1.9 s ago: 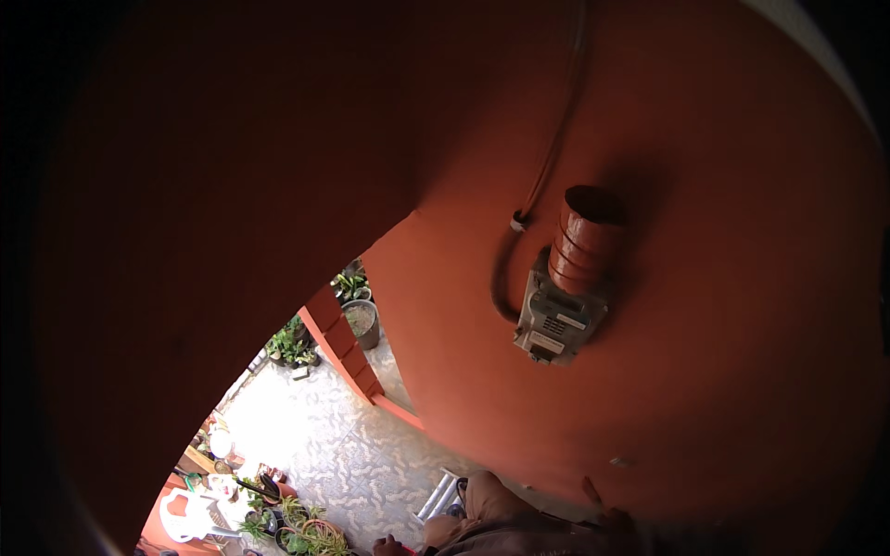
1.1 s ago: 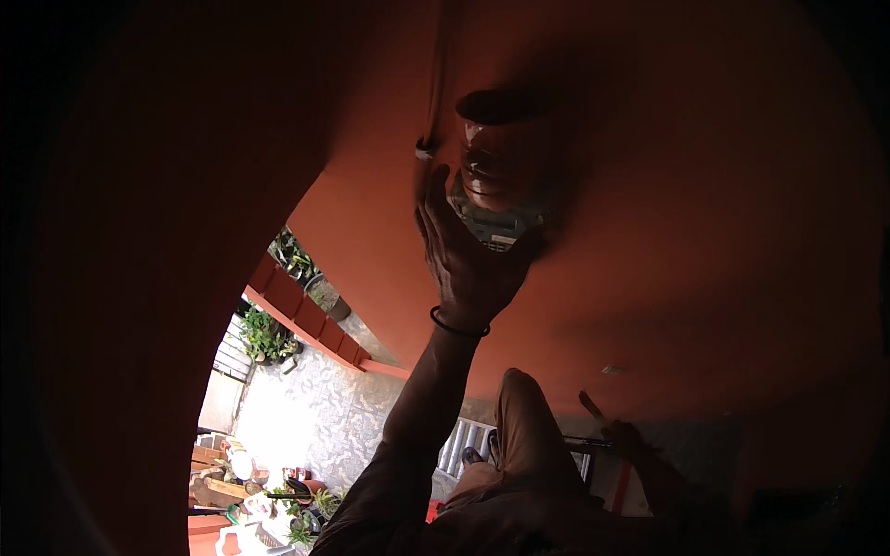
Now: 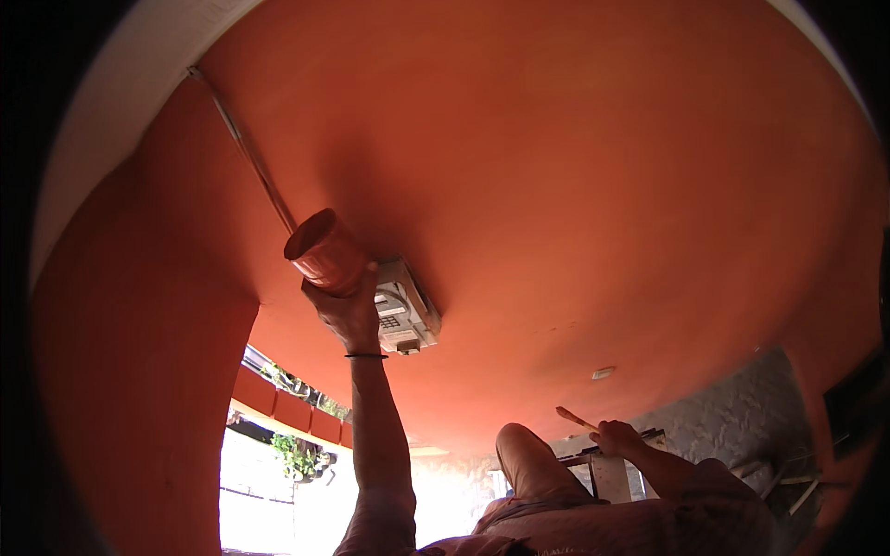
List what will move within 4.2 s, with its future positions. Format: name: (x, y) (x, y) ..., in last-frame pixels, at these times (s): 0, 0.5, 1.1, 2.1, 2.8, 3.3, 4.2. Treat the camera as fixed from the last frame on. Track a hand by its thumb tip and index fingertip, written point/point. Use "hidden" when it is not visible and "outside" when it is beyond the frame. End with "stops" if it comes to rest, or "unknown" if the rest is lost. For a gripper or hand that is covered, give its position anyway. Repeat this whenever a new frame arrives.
orange paint cup: (328, 253) (350, 360) (478, 402) (429, 414) (442, 409) (457, 411) (494, 410)
paintbrush with yellow and orange handle: (587, 425) (587, 439) (596, 432) (572, 381) (526, 367) (556, 309) (456, 396)
left hand: (371, 264)/(310, 265) (419, 368)/(350, 346) (500, 418)/(450, 377) (417, 463)/(414, 415) (429, 443)/(436, 412) (393, 426)/(426, 398) (418, 420)/(449, 394)
right hand: (592, 437)/(604, 436) (594, 452)/(606, 449) (602, 445)/(613, 442) (582, 398)/(580, 385) (546, 368)/(540, 356) (595, 294)/(577, 293) (444, 419)/(441, 389)

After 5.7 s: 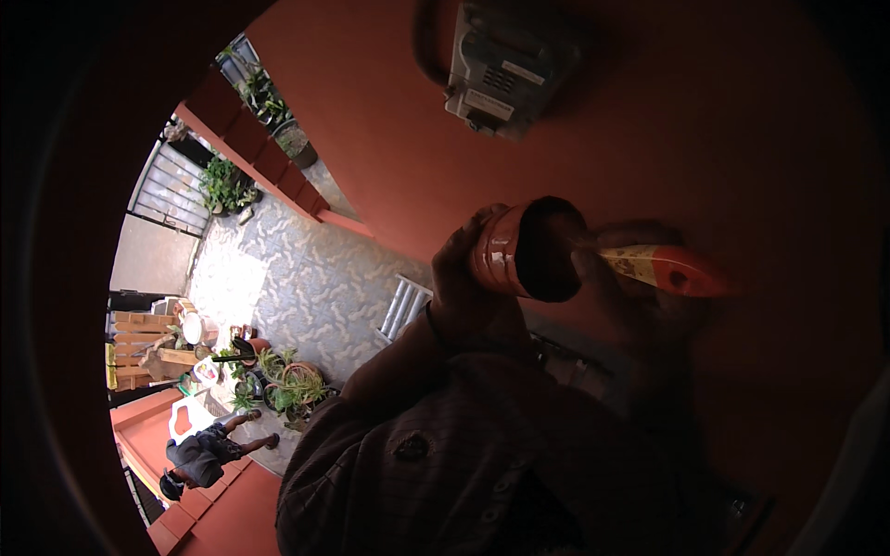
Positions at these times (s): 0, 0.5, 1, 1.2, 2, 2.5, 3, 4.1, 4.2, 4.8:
orange paint cup: (528, 249) (532, 250) (539, 254) (535, 256) (525, 245) (528, 238) (549, 231) (574, 177) (570, 173) (526, 215)
paintbrush with yellow and orange handle: (626, 260) (648, 243) (618, 258) (591, 251) (636, 248) (637, 242) (637, 237) (665, 179) (678, 170) (864, 207)
left hand: (456, 219)/(510, 208) (465, 217)/(517, 208) (472, 218)/(521, 210) (473, 221)/(519, 212) (474, 218)/(525, 213) (521, 242)/(529, 206) (571, 255)/(546, 202) (578, 185)/(577, 151) (531, 152)/(569, 146) (502, 198)/(553, 198)
right hand: (576, 261)/(603, 242) (646, 234)/(670, 220) (578, 266)/(600, 241) (559, 256)/(577, 234) (629, 244)/(636, 239) (623, 242)/(622, 239) (649, 235)/(655, 227) (708, 205)/(696, 193) (716, 199)/(705, 188) (869, 221)/(869, 216)

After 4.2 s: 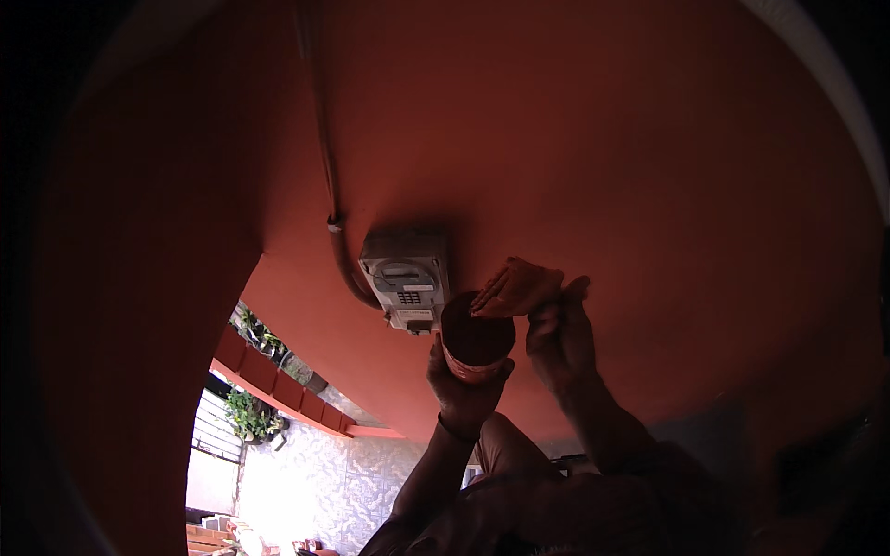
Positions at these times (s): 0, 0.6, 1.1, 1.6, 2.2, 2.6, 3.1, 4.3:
orange paint cup: (477, 336) (467, 379) (444, 405) (421, 426) (407, 412) (415, 427) (420, 416) (451, 431)
paintbrush with yellow and orange handle: (535, 289) (696, 149) (652, 136) (755, 173) (686, 159) (802, 193) (785, 188) (767, 198)
left hand: (442, 339)/(470, 318) (445, 375)/(481, 358) (419, 396)/(461, 381) (410, 418)/(437, 403) (394, 411)/(426, 383) (406, 419)/(436, 398) (412, 408)/(442, 384) (443, 416)/(474, 400)
right hand: (581, 282)/(558, 287) (708, 152)/(707, 147) (638, 142)/(647, 131) (753, 166)/(758, 163) (679, 161)/(685, 154) (806, 185)/(801, 181) (786, 190)/(789, 188) (766, 193)/(771, 190)

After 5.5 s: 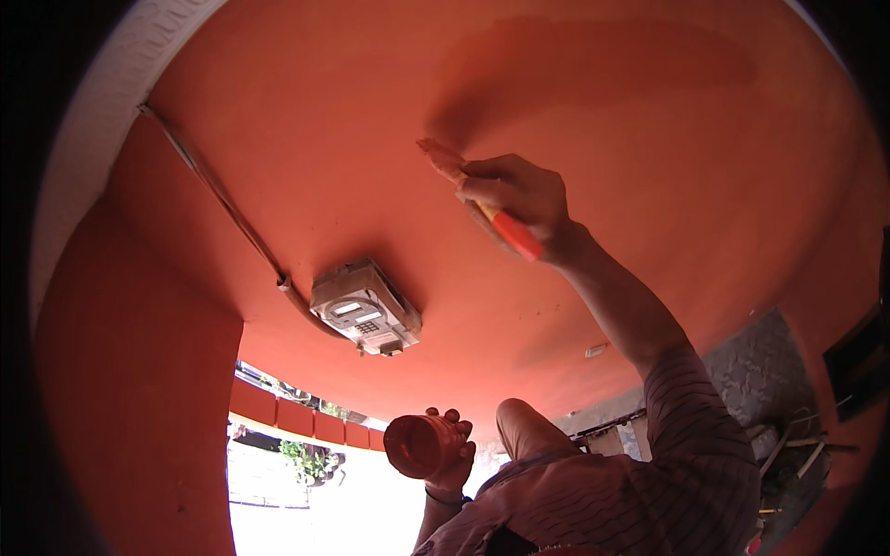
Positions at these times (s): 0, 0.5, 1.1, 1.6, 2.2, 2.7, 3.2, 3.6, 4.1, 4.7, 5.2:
orange paint cup: (421, 446) (422, 438) (424, 442) (419, 432) (442, 415) (432, 429) (430, 439) (434, 438) (424, 442) (425, 438) (434, 441)
paintbrush with yellow and orange handle: (476, 195) (518, 88) (743, 71) (784, 98) (642, 151) (753, 117) (541, 148) (558, 141) (504, 208) (582, 191) (475, 209)
left hand: (406, 436)/(428, 412) (410, 426)/(431, 405) (417, 432)/(438, 407) (412, 424)/(435, 399) (438, 403)/(464, 382) (426, 421)/(448, 399) (422, 427)/(446, 404) (427, 424)/(450, 404) (416, 429)/(439, 408) stops
right hand: (473, 189)/(472, 183) (504, 96)/(509, 82) (738, 64)/(738, 62) (778, 92)/(781, 89) (626, 149)/(631, 143) (744, 110)/(748, 108) (538, 157)/(538, 145) (543, 147)/(552, 139) (498, 206)/(499, 204) (573, 189)/(573, 181) (474, 207)/(468, 203)

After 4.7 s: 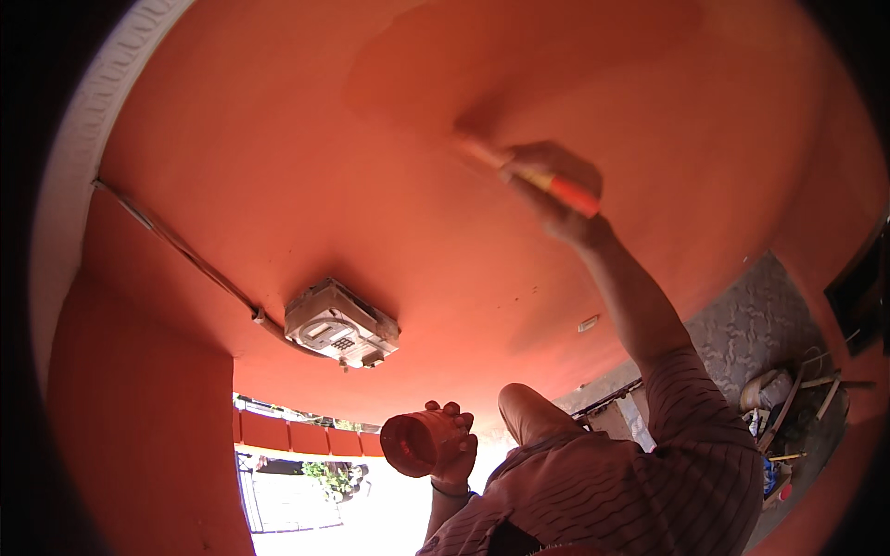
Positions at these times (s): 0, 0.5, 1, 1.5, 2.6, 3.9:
orange paint cup: (417, 442) (427, 443) (420, 458) (427, 451) (467, 400) (474, 392)
paintbrush with yellow and orange handle: (523, 171) (413, 212) (541, 128) (575, 148) (456, 381) (507, 330)
left hand: (409, 431)/(428, 407) (413, 436)/(432, 412) (400, 457)/(419, 428) (404, 453)/(424, 425) (424, 408)/(451, 381) (432, 406)/(459, 377)
right hand: (513, 171)/(511, 162) (413, 209)/(403, 208) (511, 123)/(517, 112) (550, 136)/(564, 131) (447, 399)/(443, 385) (505, 340)/(501, 320)

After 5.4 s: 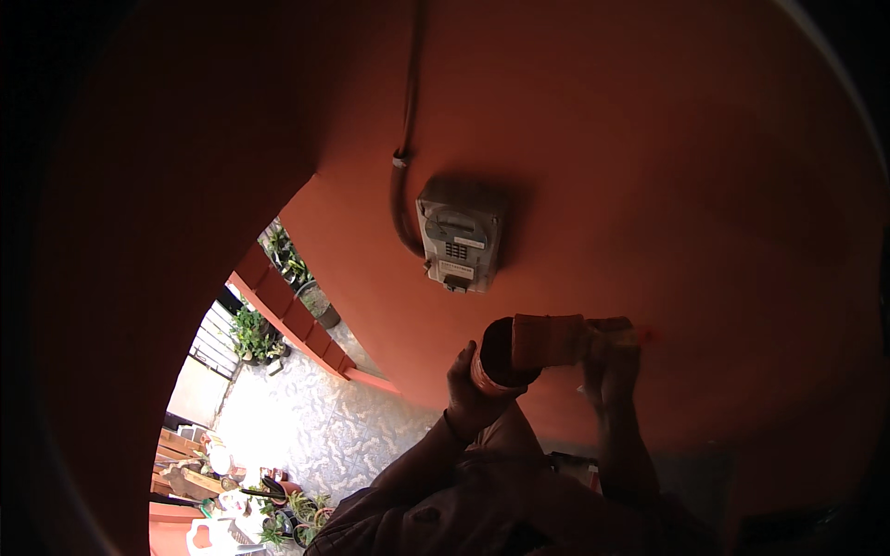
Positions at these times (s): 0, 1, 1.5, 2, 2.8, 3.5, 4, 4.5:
orange paint cup: (506, 357) (502, 317) (482, 343) (478, 348) (468, 351) (472, 353) (448, 372) (414, 367)
paintbrush with yellow and orange handle: (585, 338) (580, 270) (581, 22) (579, 21) outside outside (770, 99) (528, 40)
left hand: (463, 345)/(510, 333) (522, 335)/(507, 306) (462, 347)/(483, 323) (481, 362)/(475, 327) (500, 371)/(464, 330) (501, 372)/(479, 338) (466, 388)/(465, 357) (392, 368)/(421, 352)
right hand: (599, 340)/(604, 324) (628, 282)/(589, 272) (568, 22)/(565, 10) (549, 10)/(561, 2) outside outside (766, 91)/(773, 91) (524, 56)/(516, 31)

